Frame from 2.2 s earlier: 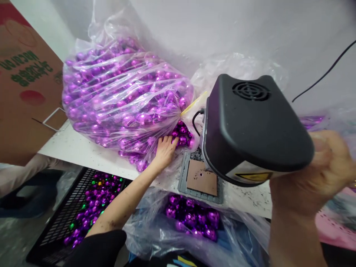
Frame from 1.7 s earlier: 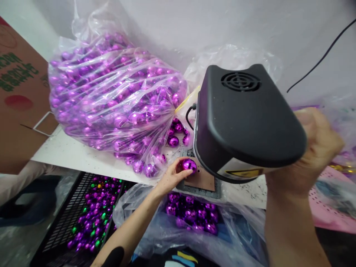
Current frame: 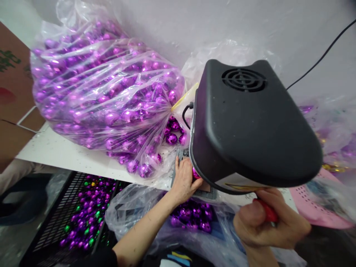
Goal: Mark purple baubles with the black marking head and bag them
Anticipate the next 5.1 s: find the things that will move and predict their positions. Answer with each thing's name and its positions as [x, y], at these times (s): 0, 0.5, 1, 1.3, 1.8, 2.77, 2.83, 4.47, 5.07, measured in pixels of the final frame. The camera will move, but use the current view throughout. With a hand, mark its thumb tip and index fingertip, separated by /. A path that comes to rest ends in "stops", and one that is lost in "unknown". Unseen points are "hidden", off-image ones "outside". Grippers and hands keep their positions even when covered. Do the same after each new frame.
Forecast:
red press lever handle: [268, 211] [261, 209] [298, 189] [335, 169] [329, 164] [317, 135] [317, 135] hidden hidden
shiny purple bauble: [196, 172] [197, 172] [196, 172] [196, 196] hidden hidden hidden hidden hidden
shiny purple bauble: hidden hidden hidden hidden hidden [189, 166] [189, 167] hidden [195, 174]
left hand: [204, 178]/[202, 167] [203, 177]/[201, 168] [203, 175]/[200, 165] [200, 204]/[202, 187] [176, 142]/[177, 134] [195, 172]/[189, 159] [195, 174]/[190, 160] [202, 177]/[199, 162] [203, 177]/[201, 167]

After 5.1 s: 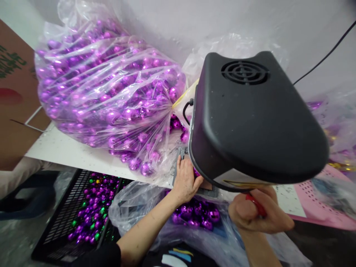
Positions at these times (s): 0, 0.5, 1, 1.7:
red press lever handle: hidden [305, 165] [336, 161] [335, 157]
left hand: [204, 175]/[202, 165] [203, 174]/[200, 162] [192, 200]/[193, 185] [175, 142]/[177, 140]

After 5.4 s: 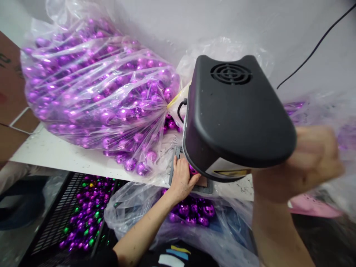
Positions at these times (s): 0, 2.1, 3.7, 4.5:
large clear bag of purple baubles: [100, 90] [101, 101] [97, 98] [102, 92]
left hand: [199, 172]/[195, 160] [107, 86]/[109, 89] [154, 152]/[152, 145] unknown
right hand: [296, 141]/[260, 140] [281, 112]/[258, 126] [290, 109]/[261, 124] [295, 104]/[261, 127]

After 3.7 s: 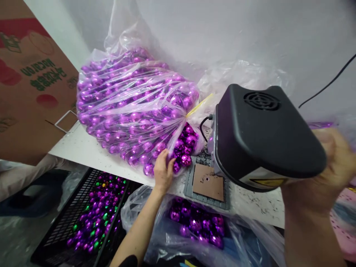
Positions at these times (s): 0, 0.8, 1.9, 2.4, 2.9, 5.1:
shiny purple bauble: hidden hidden [201, 170] [206, 182] hidden [210, 179]
right hand: [320, 131]/[289, 142] [325, 128]/[290, 144] [334, 129]/[298, 146] [332, 131]/[296, 146] [332, 131]/[294, 144] unknown

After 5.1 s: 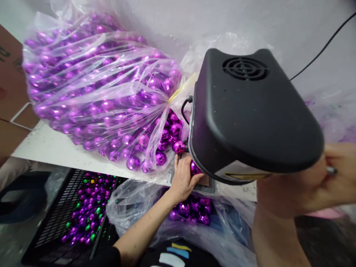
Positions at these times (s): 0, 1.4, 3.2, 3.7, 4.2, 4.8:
red press lever handle: hidden [325, 147] hidden [331, 150] [325, 137] [319, 122]
left hand: [200, 173]/[197, 161] [195, 170]/[193, 160] [202, 174]/[199, 160] [202, 173]/[198, 159] [191, 191]/[189, 172] [169, 151]/[173, 149]

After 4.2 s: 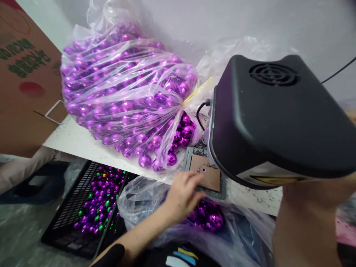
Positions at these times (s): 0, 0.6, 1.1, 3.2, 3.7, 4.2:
shiny purple bauble: hidden [185, 158] [195, 164] [207, 171] [207, 200] hidden
left hand: [202, 194]/[200, 174] [182, 152]/[185, 151] [202, 170]/[197, 156] [213, 176]/[210, 165] [213, 213]/[211, 187] [179, 141]/[177, 128]

